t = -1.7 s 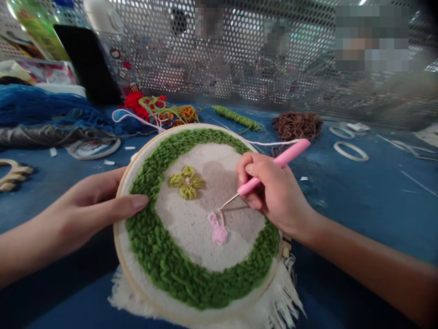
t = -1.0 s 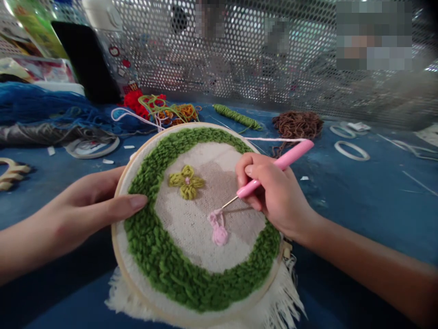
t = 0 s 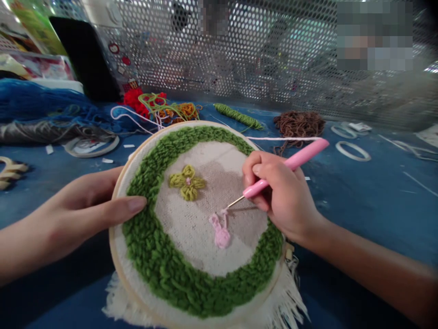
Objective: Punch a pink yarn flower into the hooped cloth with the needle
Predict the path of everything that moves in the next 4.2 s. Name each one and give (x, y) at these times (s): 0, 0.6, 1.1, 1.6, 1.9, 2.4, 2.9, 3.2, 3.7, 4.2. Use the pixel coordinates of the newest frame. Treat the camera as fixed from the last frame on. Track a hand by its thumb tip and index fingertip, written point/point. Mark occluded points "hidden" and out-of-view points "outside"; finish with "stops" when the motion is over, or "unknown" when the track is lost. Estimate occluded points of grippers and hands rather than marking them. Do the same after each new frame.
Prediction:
pink punch needle threaded with yarn: (281, 172) (273, 181) (282, 169) (275, 179) (266, 246) (289, 180) (284, 180) (289, 188) (293, 182) (284, 193)
left hand: (149, 209)/(162, 166) (147, 213)/(163, 170) (148, 211)/(164, 166) (146, 212)/(163, 168) (132, 222)/(154, 176) (138, 219)/(160, 174) (137, 221)/(158, 179) (140, 221)/(158, 177) (146, 217)/(161, 172) (142, 223)/(154, 175)
right hand: (250, 172)/(254, 188) (238, 186)/(242, 201) (254, 172)/(256, 185) (243, 180)/(247, 196) (223, 216)/(228, 228) (250, 180)/(254, 198) (245, 183)/(249, 202) (242, 193)/(248, 211) (253, 184)/(260, 204) (239, 198)/(247, 216)

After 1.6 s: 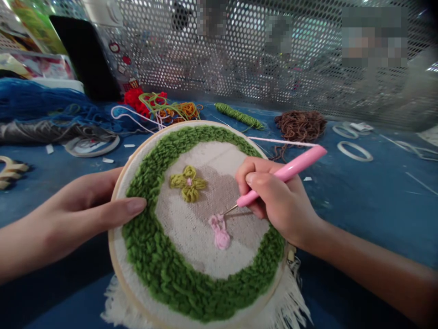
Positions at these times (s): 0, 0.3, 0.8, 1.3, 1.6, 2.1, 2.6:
pink punch needle threaded with yarn: (277, 179) (268, 247) (291, 180) (287, 180) (292, 189) (295, 182) (287, 193)
left hand: (146, 212)/(164, 168) (133, 223)/(154, 176) (139, 219)/(161, 173) (138, 221)/(158, 179) (141, 221)/(159, 177) (147, 217)/(162, 172) (142, 223)/(155, 175)
right hand: (245, 180)/(248, 196) (224, 217)/(229, 228) (252, 180)/(256, 199) (247, 183)/(251, 202) (244, 193)/(249, 211) (255, 184)/(261, 204) (240, 199)/(248, 217)

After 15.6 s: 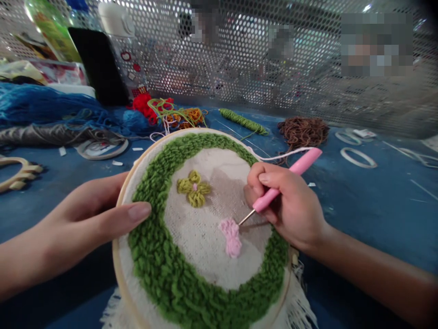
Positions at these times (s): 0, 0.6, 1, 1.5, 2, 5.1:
wooden embroidery hoop with stitched cloth: (205, 233) (205, 233) (204, 234) (203, 233) (196, 230) (213, 226)
pink punch needle threaded with yarn: (283, 183) (270, 222) (271, 187) (276, 183) (279, 194) (254, 184)
right hand: (257, 180)/(261, 197) (224, 223)/(232, 235) (242, 187)/(248, 205) (249, 182)/(255, 200) (241, 199)/(250, 216) (229, 176)/(240, 201)

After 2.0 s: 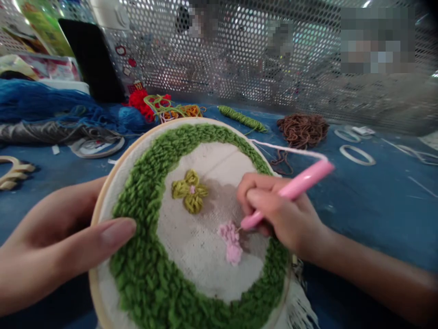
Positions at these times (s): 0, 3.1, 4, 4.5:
wooden embroidery hoop with stitched cloth: (195, 233) (214, 229) (209, 238) (209, 238)
pink punch needle threaded with yarn: (284, 196) (256, 184) (239, 171) (236, 178)
left hand: (133, 224)/(145, 168) (148, 181)/(129, 198) (222, 216)/(208, 225) (224, 210)/(205, 224)
right hand: (242, 200)/(253, 219) (230, 175)/(241, 202) (246, 115)/(245, 140) (242, 140)/(242, 149)

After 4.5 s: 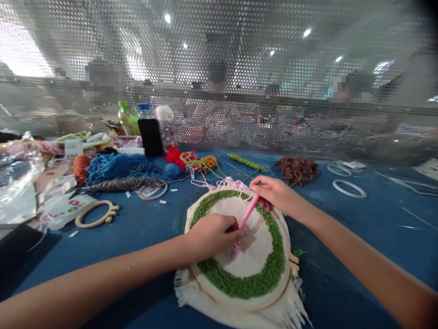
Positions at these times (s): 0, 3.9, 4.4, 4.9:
pink punch needle threaded with yarn: (248, 212) (241, 223) stops
bundle of blue yarn: (122, 167) (127, 171) (194, 215) (179, 193)
left hand: (244, 232)/(232, 242) (155, 176)/(153, 170) (204, 218)/(210, 206) (176, 198)/(184, 189)
right hand: (250, 190)/(250, 194) (243, 210)/(239, 215) stops

